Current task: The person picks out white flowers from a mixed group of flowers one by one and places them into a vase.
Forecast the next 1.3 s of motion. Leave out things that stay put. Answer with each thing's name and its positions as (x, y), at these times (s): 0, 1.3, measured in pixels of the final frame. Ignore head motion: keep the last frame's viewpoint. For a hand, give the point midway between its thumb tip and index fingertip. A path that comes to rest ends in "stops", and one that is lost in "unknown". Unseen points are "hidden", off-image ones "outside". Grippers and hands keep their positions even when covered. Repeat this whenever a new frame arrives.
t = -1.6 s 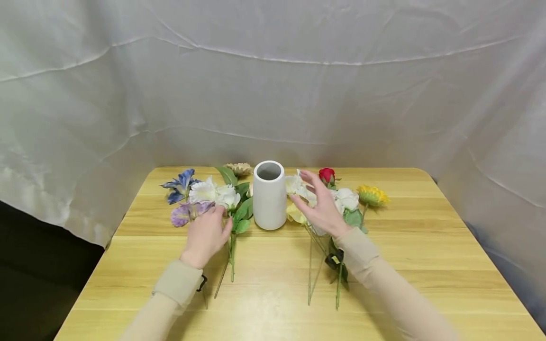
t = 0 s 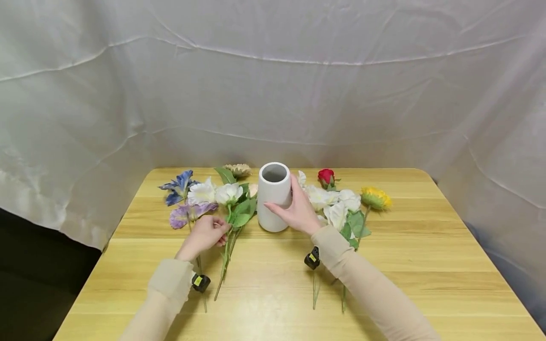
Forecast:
white rose with green leaves: (230, 198) (208, 106)
left hand: (231, 227) (233, 142)

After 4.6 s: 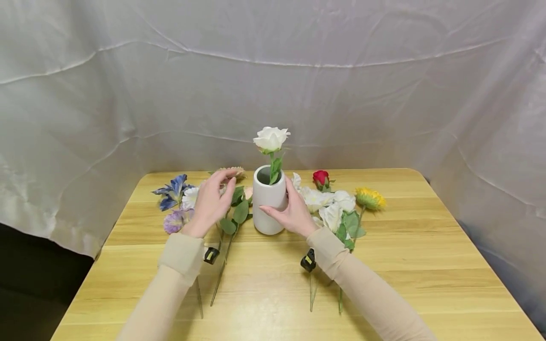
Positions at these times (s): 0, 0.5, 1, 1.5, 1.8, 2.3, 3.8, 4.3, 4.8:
white ruffled iris: (192, 199) (192, 199) (192, 199) (192, 199) (192, 199) (203, 199) (202, 177) (195, 167) (192, 150)
left hand: (238, 176) (206, 183) (205, 207) (219, 217) (222, 217) (223, 219) (215, 199) (212, 189) (212, 171)

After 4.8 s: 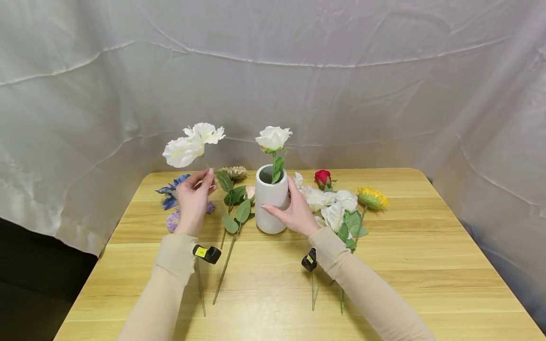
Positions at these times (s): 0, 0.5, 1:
white ruffled iris: (196, 149) (209, 109) hidden
left hand: (214, 170) (229, 141) unknown

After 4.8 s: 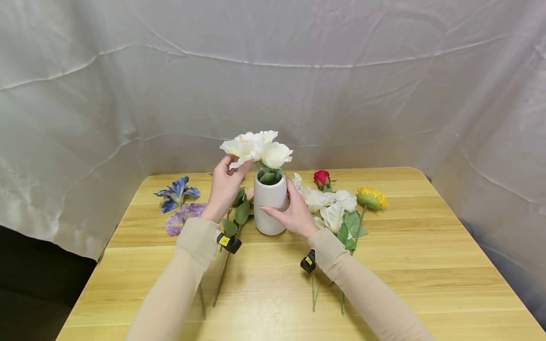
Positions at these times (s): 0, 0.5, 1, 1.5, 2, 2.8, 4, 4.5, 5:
large white ruffled iris: (315, 201) (315, 201) (315, 201) (315, 201) (315, 201) (315, 201) (317, 199) (320, 193) (329, 180)
left hand: (251, 158) (250, 151) (250, 156) (250, 170) (251, 191) (290, 228) (294, 241) (286, 235) (274, 215)
right hand: (272, 191) (272, 191) (271, 191) (273, 190) (288, 195) (326, 226) (313, 230) (316, 224) (317, 213)

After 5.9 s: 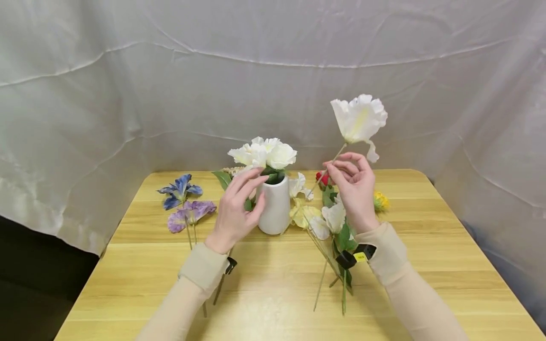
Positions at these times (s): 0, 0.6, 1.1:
large white ruffled iris: (358, 124) (395, 91) hidden
left hand: (267, 185) (260, 176) unknown
right hand: (335, 162) (346, 129) unknown

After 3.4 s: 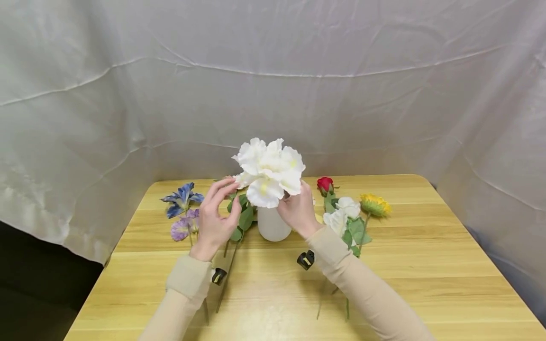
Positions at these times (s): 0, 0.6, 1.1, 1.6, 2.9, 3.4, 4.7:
left hand: (240, 192) (239, 194) (235, 205) (245, 218) (310, 256) stops
right hand: (272, 181) (273, 184) (285, 200) (296, 201) (340, 246) (329, 255) (333, 258)

